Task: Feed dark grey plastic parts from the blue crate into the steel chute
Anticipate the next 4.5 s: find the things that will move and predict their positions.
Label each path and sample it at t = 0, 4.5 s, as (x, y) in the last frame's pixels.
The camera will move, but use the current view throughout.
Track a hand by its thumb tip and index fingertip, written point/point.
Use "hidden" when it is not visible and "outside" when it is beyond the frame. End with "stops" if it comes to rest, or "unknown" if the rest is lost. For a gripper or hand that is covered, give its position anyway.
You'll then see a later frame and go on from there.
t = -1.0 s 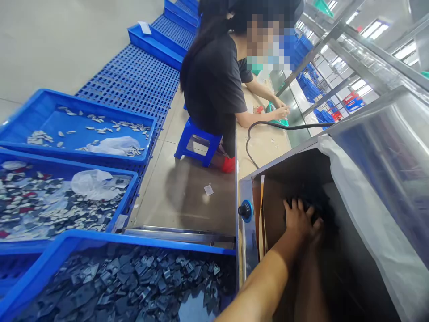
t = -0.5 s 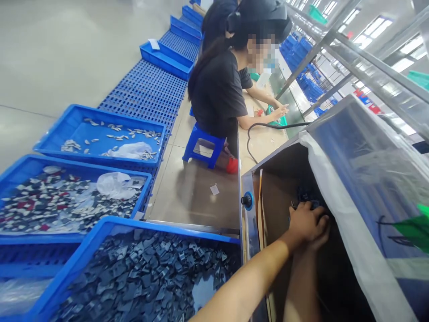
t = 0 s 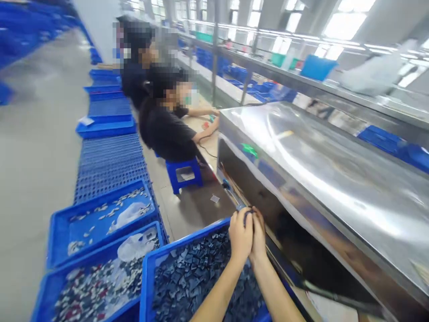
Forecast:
left hand: (246, 216)/(250, 211) (243, 293)/(240, 285)
right hand: (251, 211)/(250, 208) outside

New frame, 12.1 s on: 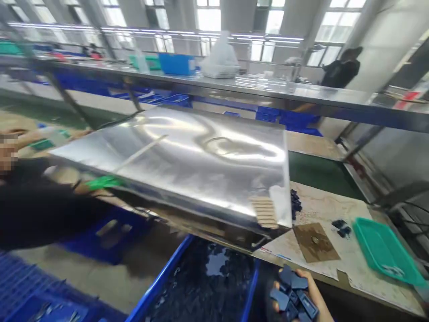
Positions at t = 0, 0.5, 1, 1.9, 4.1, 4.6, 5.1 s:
handful of dark grey plastic parts: (293, 295) (289, 199) hidden hidden hidden hidden hidden
handful of dark grey plastic parts: hidden hidden hidden hidden (218, 187) (207, 176) (209, 175)
right hand: (287, 270)/(279, 283) (282, 193)/(282, 192) (290, 224)/(288, 232) (184, 260)/(187, 254) (208, 188)/(212, 181) (195, 176)/(205, 166) unknown

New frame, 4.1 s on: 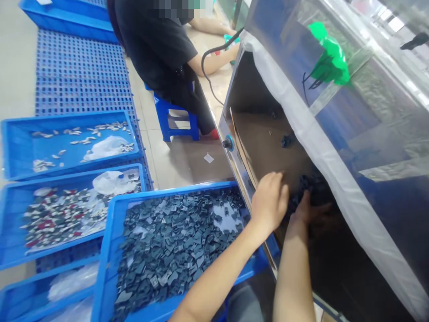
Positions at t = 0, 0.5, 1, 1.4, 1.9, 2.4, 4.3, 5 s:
handful of dark grey plastic parts: (307, 192) (304, 168) (307, 169) hidden hidden hidden hidden hidden
handful of dark grey plastic parts: hidden hidden hidden hidden (192, 219) (187, 221) (277, 151) (288, 150)
left hand: (284, 185)/(286, 172) (195, 240)/(199, 233) (154, 238)/(138, 235) (150, 220)/(142, 218) (167, 214)/(161, 212) (177, 222)/(167, 216) (250, 138)/(253, 128) (172, 226)/(170, 222)
right hand: (298, 183)/(305, 179) (295, 156)/(309, 155) unknown

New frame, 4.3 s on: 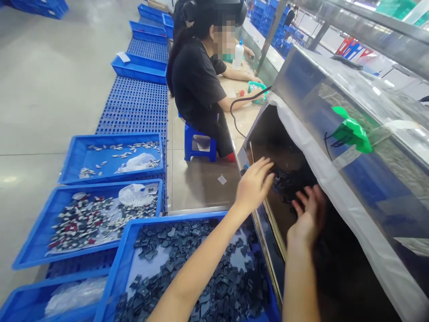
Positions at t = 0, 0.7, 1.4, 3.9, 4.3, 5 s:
handful of dark grey plastic parts: (292, 186) (303, 186) hidden hidden hidden hidden
handful of dark grey plastic parts: hidden (181, 258) (186, 237) hidden hidden hidden
left hand: (268, 176)/(270, 167) (177, 254)/(176, 249) (181, 239)/(177, 234) outside outside outside
right hand: (300, 200)/(289, 189) (184, 250)/(192, 243) (192, 231)/(197, 227) outside outside outside

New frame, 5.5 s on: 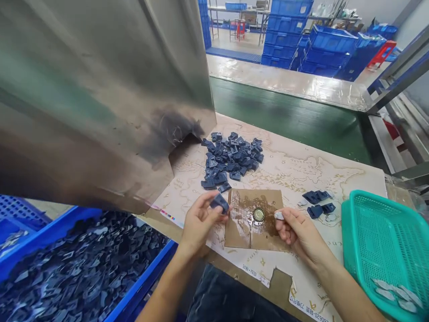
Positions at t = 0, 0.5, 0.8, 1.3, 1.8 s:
single dark grey plastic part: (220, 203) (223, 209) (225, 211) (228, 220) (238, 231)
small light grey plastic insert: (280, 215) (258, 217) (263, 213) (265, 211) (258, 227)
left hand: (224, 204)/(219, 194) (226, 209)/(224, 199) (229, 212)/(226, 205) (236, 221)/(235, 215) (251, 236)/(248, 227)
right hand: (280, 209)/(275, 217) (255, 219)/(255, 217) (257, 214)/(258, 216) (258, 210)/(259, 214) (255, 225)/(251, 228)

